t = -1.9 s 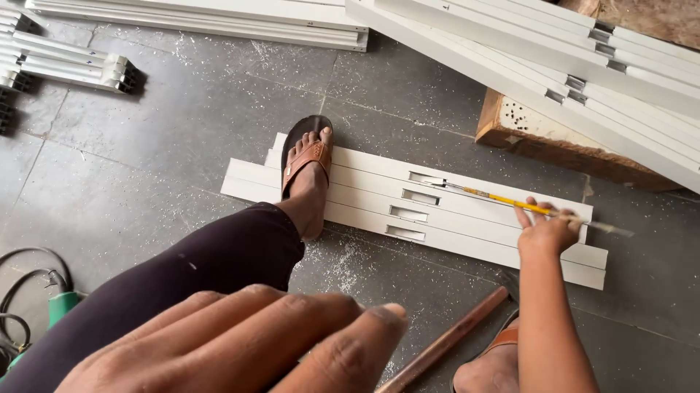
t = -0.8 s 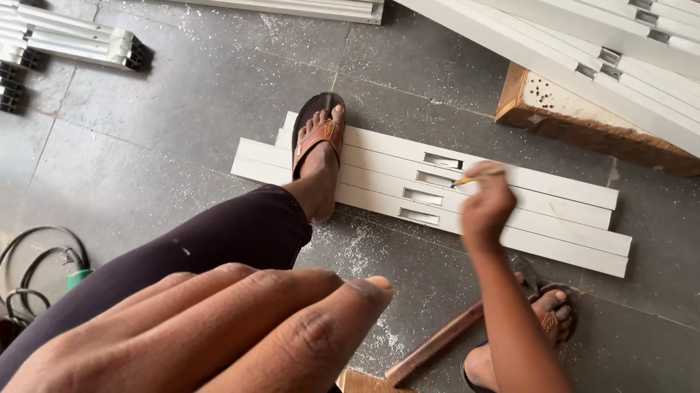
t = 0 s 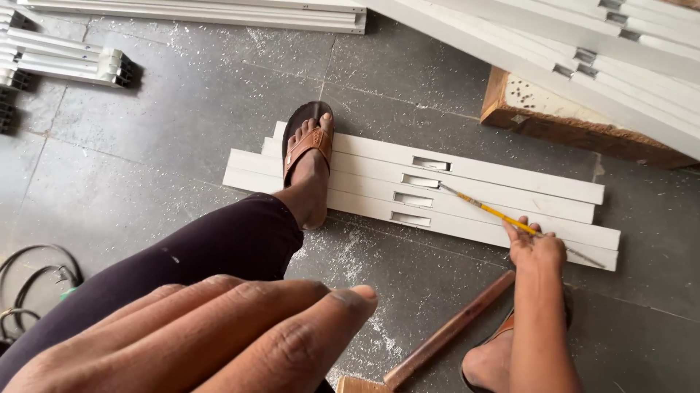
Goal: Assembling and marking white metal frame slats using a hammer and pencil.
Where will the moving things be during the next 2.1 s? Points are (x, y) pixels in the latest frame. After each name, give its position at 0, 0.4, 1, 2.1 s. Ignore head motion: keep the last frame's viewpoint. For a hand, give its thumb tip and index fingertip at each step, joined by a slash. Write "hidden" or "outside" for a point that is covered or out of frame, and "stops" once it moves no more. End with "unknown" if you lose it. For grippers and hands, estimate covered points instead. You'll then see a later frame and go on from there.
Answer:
yellow-handled chisel: (520, 225) (507, 208) (512, 189) (495, 177)
left hand: (332, 374)/(363, 284) (332, 364)/(362, 280) (327, 362)/(362, 280) (316, 357)/(349, 283)
right hand: (551, 236)/(551, 230) (553, 213)/(543, 205) (518, 187)/(516, 184) (503, 171)/(495, 173)

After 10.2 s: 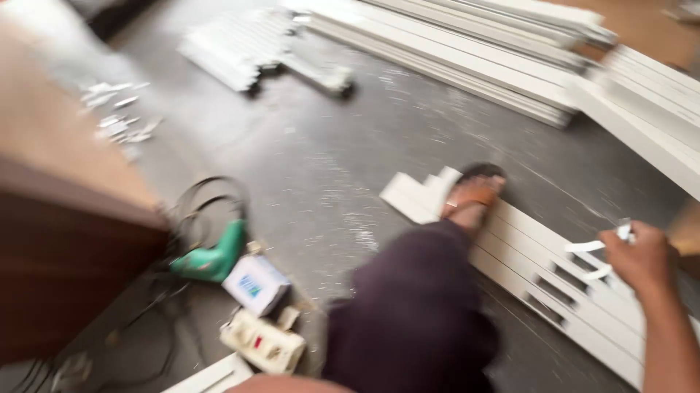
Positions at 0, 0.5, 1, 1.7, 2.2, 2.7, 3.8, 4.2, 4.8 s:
white slotted metal slat: (569, 276) (569, 276) (569, 276) (569, 276) (569, 276) (569, 276) (550, 287) (547, 297) (570, 300)
white slotted metal slat: (584, 262) (584, 262) (584, 262) (584, 262) (584, 262) (584, 262) (584, 262) (576, 263) (554, 285)
bunch of white metal scrap strips: (599, 249) (132, 147) (132, 147) (132, 147) hidden hidden hidden hidden hidden
right hand: (601, 233)/(609, 243) (334, 92)/(330, 41) (560, 262)/(554, 253) (544, 362)/(582, 366) (530, 353)/(545, 337) (532, 297)/(539, 291) (542, 293)/(540, 291) (548, 274)/(553, 264) (517, 307)/(536, 274)

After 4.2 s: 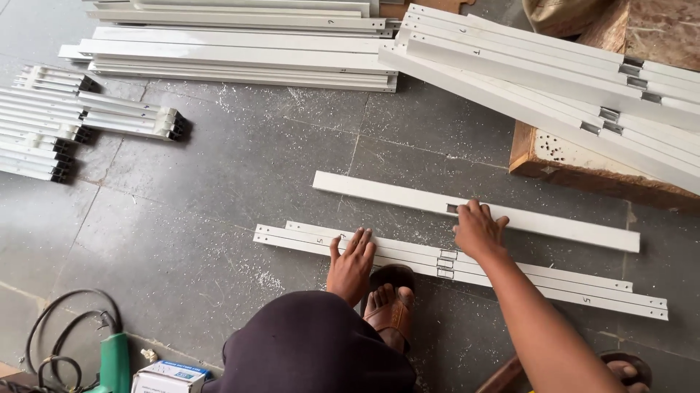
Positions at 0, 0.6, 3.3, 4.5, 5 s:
yellow-handled chisel: outside outside hidden (536, 269) (541, 274)
white slotted metal slat: (454, 255) (496, 266) stops
white slotted metal slat: (472, 212) (458, 241) (552, 335) stops
left hand: (356, 266)/(369, 245) (365, 275)/(368, 249) (566, 362)/(543, 346) (508, 199)/(488, 235) (511, 203)/(489, 236)
right hand: (456, 227)/(458, 216) (436, 271)/(445, 231) unknown

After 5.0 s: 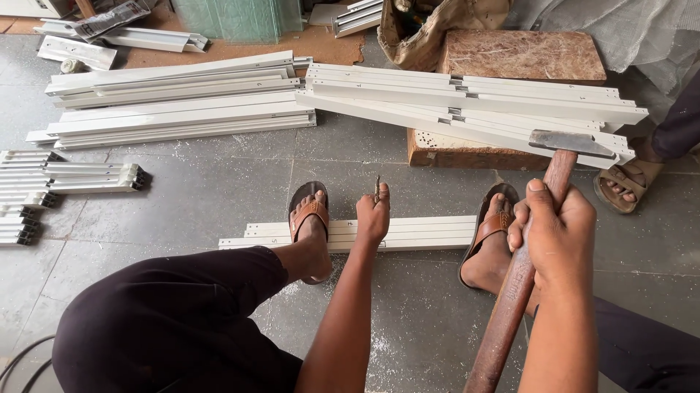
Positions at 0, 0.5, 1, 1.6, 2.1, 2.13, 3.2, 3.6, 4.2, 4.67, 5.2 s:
yellow-handled chisel: (377, 190) (386, 191) (387, 188) (393, 191) (390, 200) (391, 200) (383, 197) (383, 198) (397, 204) (367, 185) (373, 189)
wooden-handled hammer: (530, 257) (464, 264) (490, 253) (478, 269) (466, 263) (478, 261) (448, 327) (450, 323) (444, 241) (454, 296) (450, 298)
left hand: (384, 182)/(381, 212) (395, 185)/(387, 215) (393, 186)/(386, 215) (399, 187)/(392, 211) (400, 192)/(393, 212) (398, 193)/(392, 212) (392, 187)/(382, 217) (393, 189)/(382, 219) (403, 200)/(396, 219) (377, 175)/(375, 205) (382, 177)/(377, 206)
right hand: (533, 180)/(530, 196) (447, 216)/(454, 220) (447, 208)/(460, 215) (462, 264)/(465, 253) (449, 245)/(453, 202) (459, 247)/(462, 206) (447, 331)/(437, 329) (449, 327)/(437, 322) (443, 291)/(452, 247) (451, 324)/(461, 281) (445, 324)/(455, 281)

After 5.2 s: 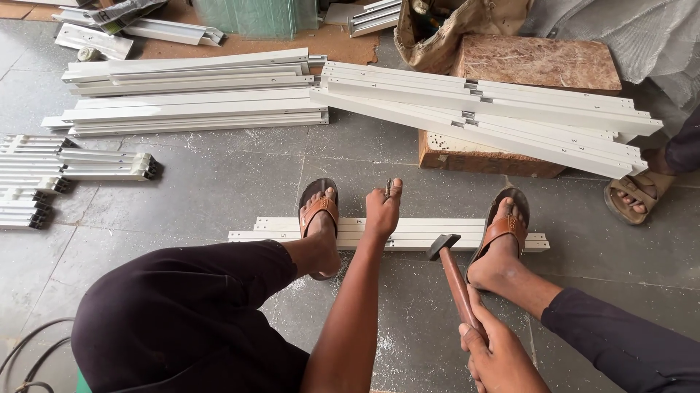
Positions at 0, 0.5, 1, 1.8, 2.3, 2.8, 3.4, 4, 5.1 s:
yellow-handled chisel: (388, 190) (392, 190) (409, 199) (389, 182) (392, 186) (409, 193) (386, 180) (394, 182) (398, 179)
wooden-handled hammer: (464, 303) (461, 303) (551, 219) (452, 301) (452, 302) (586, 224) (459, 292) (457, 292) (471, 276)
left hand: (398, 178)/(391, 207) (402, 180)/(392, 210) (421, 189)/(408, 214) (400, 166)/(395, 197) (403, 170)/(397, 201) (422, 184)/(410, 209) (396, 167)/(394, 197) (406, 168)/(399, 196) (410, 165)/(402, 193)
right hand: (459, 329)/(469, 286) (456, 331)/(470, 292) (487, 294)/(518, 238) (446, 322)/(460, 290) (445, 323)/(461, 291) (537, 314)/(560, 268) (453, 315)/(465, 279) (450, 316)/(465, 282) (462, 292)/(479, 251)

